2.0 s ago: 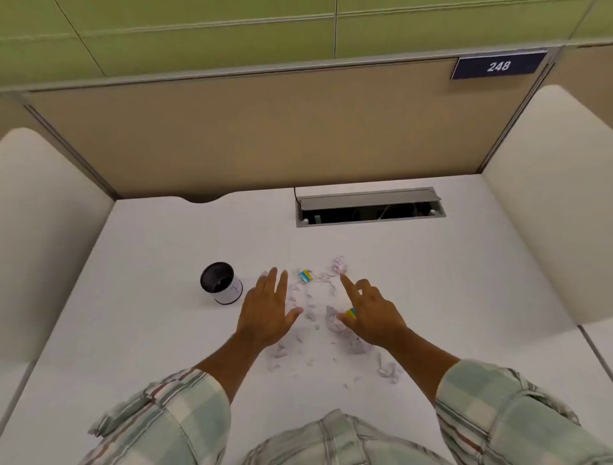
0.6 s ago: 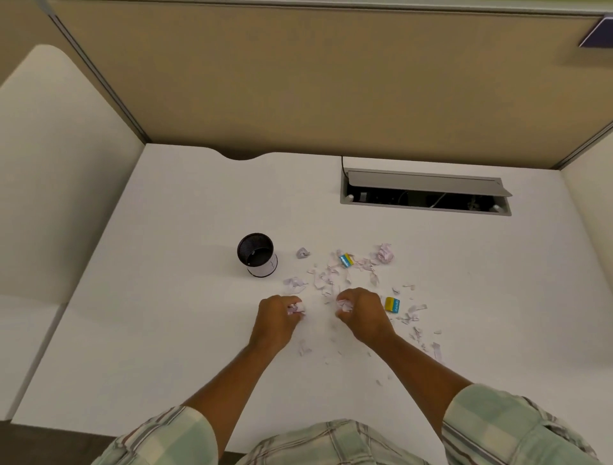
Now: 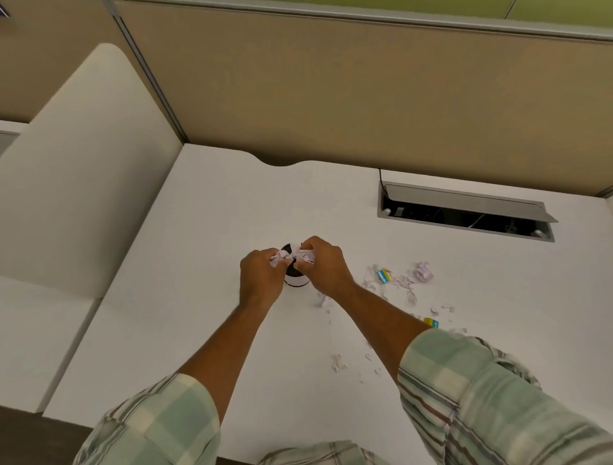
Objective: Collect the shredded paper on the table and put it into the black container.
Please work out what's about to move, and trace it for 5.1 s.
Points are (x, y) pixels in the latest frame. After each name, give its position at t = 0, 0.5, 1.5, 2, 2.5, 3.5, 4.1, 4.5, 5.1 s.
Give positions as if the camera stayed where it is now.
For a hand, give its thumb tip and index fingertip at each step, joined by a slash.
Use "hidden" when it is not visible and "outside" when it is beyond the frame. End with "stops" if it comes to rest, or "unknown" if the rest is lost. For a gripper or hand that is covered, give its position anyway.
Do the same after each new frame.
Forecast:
shredded white paper scraps: (292, 256) (292, 258) (366, 303) (366, 303) (373, 317) (370, 315) (374, 340) (372, 339) (307, 266)
left hand: (286, 258)/(282, 271) (284, 255)/(278, 262) (330, 298)/(328, 283) (354, 353)/(327, 330) (379, 368)/(362, 338) (369, 301)/(351, 267) (373, 333)/(371, 327) (360, 331)/(362, 340) (298, 269)/(299, 273)
right hand: (299, 264)/(304, 255) (290, 274)/(296, 251) (391, 316)/(398, 302) (477, 382)/(501, 368) (421, 391)/(434, 350) (392, 302)/(402, 280) (402, 354)/(392, 331) (392, 336)/(390, 330) (316, 264)/(316, 260)

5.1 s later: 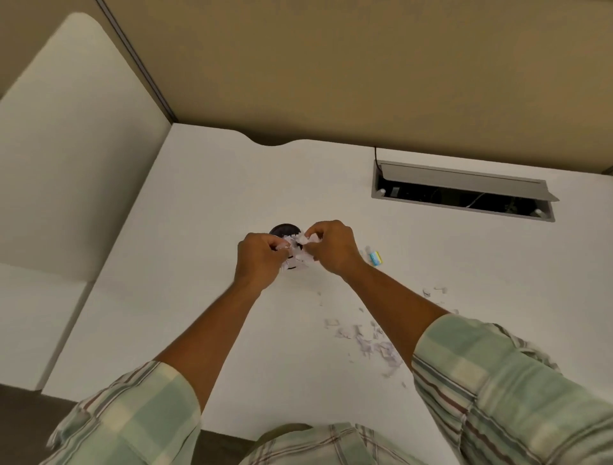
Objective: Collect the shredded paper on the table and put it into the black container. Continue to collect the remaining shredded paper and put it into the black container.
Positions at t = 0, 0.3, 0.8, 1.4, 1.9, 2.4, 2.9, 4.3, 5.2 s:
shredded white paper scraps: (297, 248) (283, 238) (287, 238) (370, 343) (370, 343) (370, 343) (370, 343) (385, 342) (387, 342)
left hand: (285, 251)/(286, 255) (270, 240)/(272, 245) (271, 241)/(273, 245) (273, 229)/(280, 228) (301, 251)/(297, 242) (284, 271)/(288, 250) (292, 259)/(291, 242) (352, 323)/(335, 291) (367, 344)/(352, 310)
right hand: (304, 246)/(304, 242) (283, 239)/(288, 234) (297, 233)/(299, 230) (341, 265)/(342, 265) (353, 287)/(353, 287) (366, 302)/(366, 300) (357, 292)/(362, 273) (408, 318)/(410, 296) (423, 352)/(432, 330)

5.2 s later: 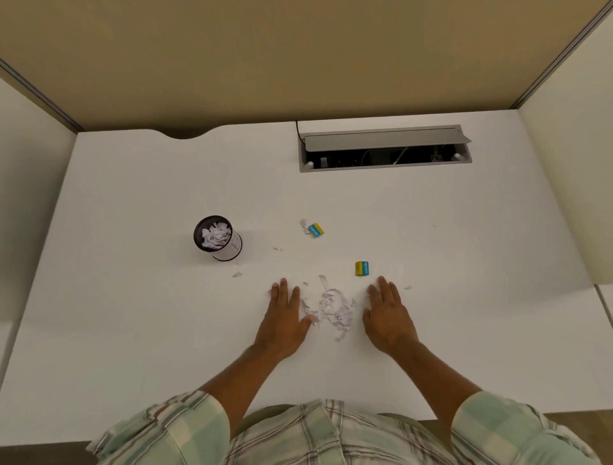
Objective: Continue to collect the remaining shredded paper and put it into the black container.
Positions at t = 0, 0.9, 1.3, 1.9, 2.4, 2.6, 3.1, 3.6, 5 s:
shredded white paper scraps: (333, 309) (312, 311) (307, 312) (294, 297) (220, 238) (207, 231) (209, 232) (220, 230) (288, 330)
left hand: (311, 315)/(294, 286) (311, 326)/(289, 287) (298, 307)/(296, 310) (277, 296)/(278, 293) (205, 238)/(207, 236) (194, 233)/(195, 232) (187, 227)/(190, 226) (209, 226)/(209, 226) (216, 248)/(221, 234)
right hand: (366, 310)/(373, 287) (315, 331)/(324, 278) (313, 309)/(312, 304) (302, 299)/(306, 295) (220, 243)/(223, 238) (209, 233)/(210, 231) (215, 230)/(213, 225) (254, 232)/(247, 231) (285, 268)/(285, 262)

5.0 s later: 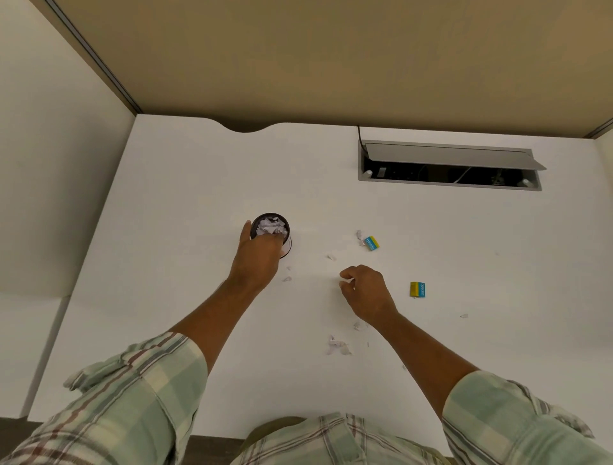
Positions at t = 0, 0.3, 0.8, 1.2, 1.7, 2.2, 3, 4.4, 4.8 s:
shredded white paper scraps: (338, 345) (338, 345) (338, 345) (338, 345) (338, 345) (342, 323) (381, 328) (365, 331) (365, 335)
left hand: (274, 251)/(279, 236) (271, 245)/(272, 242) (278, 280)/(250, 258) (324, 305)/(301, 276) (323, 307)/(310, 276) (342, 320)/(322, 286) (368, 322)/(348, 285) (354, 356)/(342, 338) (358, 352)/(349, 332)
right hand: (344, 281)/(343, 274) (341, 262)/(352, 236) (329, 266)/(348, 236) (325, 301)/(331, 268) (340, 289)/(344, 259) (349, 307)/(356, 271) (437, 328)/(460, 305) (386, 369)/(401, 349) (381, 343)/(385, 333)

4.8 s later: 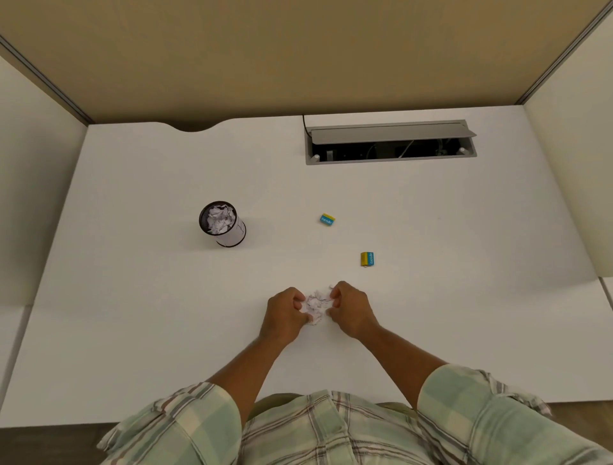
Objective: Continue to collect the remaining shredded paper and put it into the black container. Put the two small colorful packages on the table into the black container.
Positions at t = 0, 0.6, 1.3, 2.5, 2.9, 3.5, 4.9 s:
shredded white paper scraps: (317, 305) (317, 304) (317, 308) (215, 214) (214, 219) stops
left hand: (312, 321)/(302, 304) (316, 322)/(310, 298) (313, 309)/(314, 313) (207, 218)/(208, 219) (195, 221)/(202, 217) (240, 246)/(243, 248) (309, 306)/(307, 304)
right hand: (333, 311)/(336, 301) (317, 314)/(320, 289) (324, 308)/(322, 311) (215, 215)/(219, 214) (228, 209)/(220, 211) (299, 239)/(295, 239) (327, 319)/(323, 304)

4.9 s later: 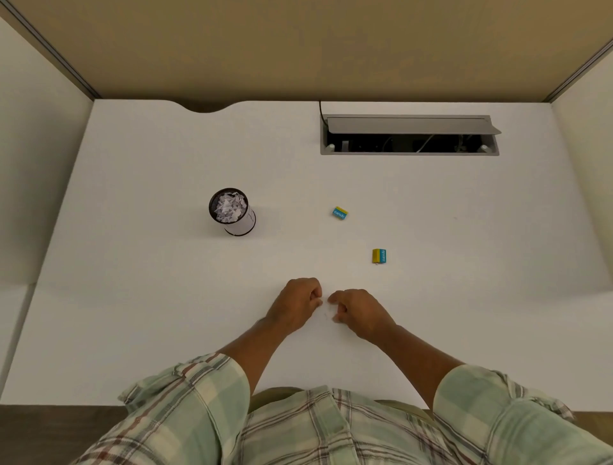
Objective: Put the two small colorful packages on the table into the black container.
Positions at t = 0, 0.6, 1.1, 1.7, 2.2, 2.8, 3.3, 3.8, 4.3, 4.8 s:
left hand: (318, 301)/(316, 299) (326, 315)/(324, 299) (332, 322)/(325, 304) (322, 305)/(321, 310) (248, 228)/(249, 232) (216, 207)/(214, 208) (240, 212)/(242, 215) (285, 280)/(284, 274) (293, 284)/(291, 277) (325, 235)/(324, 227)
right hand: (336, 315)/(331, 299) (332, 305)/(331, 305) (338, 304)/(337, 311) (352, 304)/(349, 308) (274, 231)/(273, 233) (245, 205)/(239, 204) (280, 230)/(280, 230) (328, 312)/(336, 307) (343, 304)/(345, 308) (380, 259)/(384, 242)

